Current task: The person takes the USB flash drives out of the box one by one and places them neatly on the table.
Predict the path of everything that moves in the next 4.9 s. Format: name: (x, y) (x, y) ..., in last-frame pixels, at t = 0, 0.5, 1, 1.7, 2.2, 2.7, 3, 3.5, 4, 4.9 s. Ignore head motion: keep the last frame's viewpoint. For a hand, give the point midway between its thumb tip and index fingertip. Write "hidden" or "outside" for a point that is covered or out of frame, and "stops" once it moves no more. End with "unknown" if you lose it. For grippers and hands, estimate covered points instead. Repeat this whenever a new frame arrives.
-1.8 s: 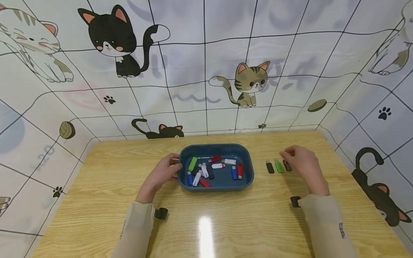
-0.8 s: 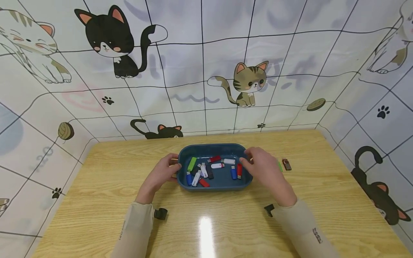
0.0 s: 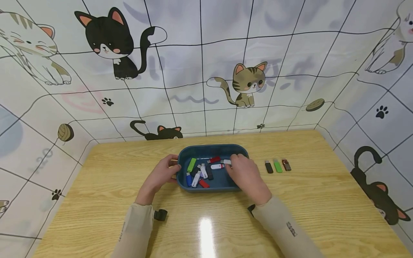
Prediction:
blue USB flash drive: hidden hidden hidden hidden hidden (230, 165) (237, 161) (243, 157) (252, 153) (272, 152)
right hand: (232, 167) (232, 170) (229, 172) (229, 173) (229, 173) (231, 165) (236, 161) (243, 157) (252, 153) (272, 152)

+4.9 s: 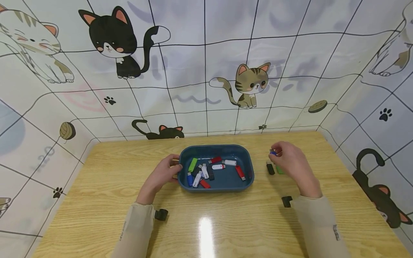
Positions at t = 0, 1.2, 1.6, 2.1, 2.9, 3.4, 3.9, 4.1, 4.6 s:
blue USB flash drive: (274, 153) (295, 159) (296, 163) stops
right hand: (274, 153) (295, 153) (297, 157) (297, 159) (298, 162) (298, 160) (296, 148) (293, 146) (279, 146)

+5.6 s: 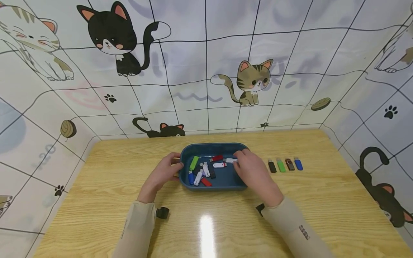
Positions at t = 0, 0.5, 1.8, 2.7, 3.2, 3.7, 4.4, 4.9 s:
red USB flash drive: hidden hidden hidden (231, 175) (231, 175) (230, 174) (229, 173) (235, 166)
right hand: (237, 161) (233, 166) (231, 164) (231, 170) (231, 173) (232, 174) (232, 174) (237, 168)

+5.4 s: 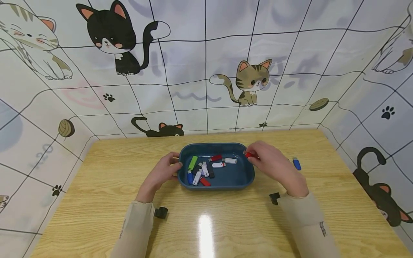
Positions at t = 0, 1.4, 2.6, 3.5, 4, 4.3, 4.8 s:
red USB flash drive: (248, 155) (304, 146) (307, 163) stops
right hand: (251, 158) (308, 148) (308, 159) (307, 162) (313, 149) (307, 141) (280, 139)

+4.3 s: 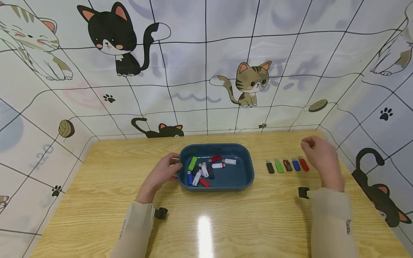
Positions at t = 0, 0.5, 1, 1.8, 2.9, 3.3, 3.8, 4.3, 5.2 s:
right hand: (306, 142) (280, 140) (258, 144) (228, 159) (227, 161) (227, 161) (228, 161) (229, 161) (236, 158)

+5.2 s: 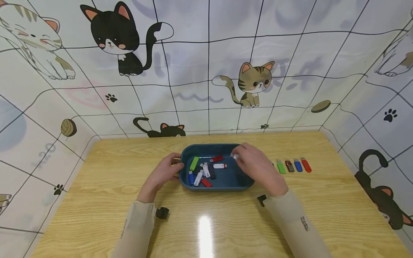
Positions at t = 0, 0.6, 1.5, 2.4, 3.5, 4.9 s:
white USB flash drive: (235, 156) (254, 152) (275, 161) (278, 183) hidden (278, 183)
right hand: (238, 159) (254, 154) (278, 164) (280, 185) (263, 162) (221, 168)

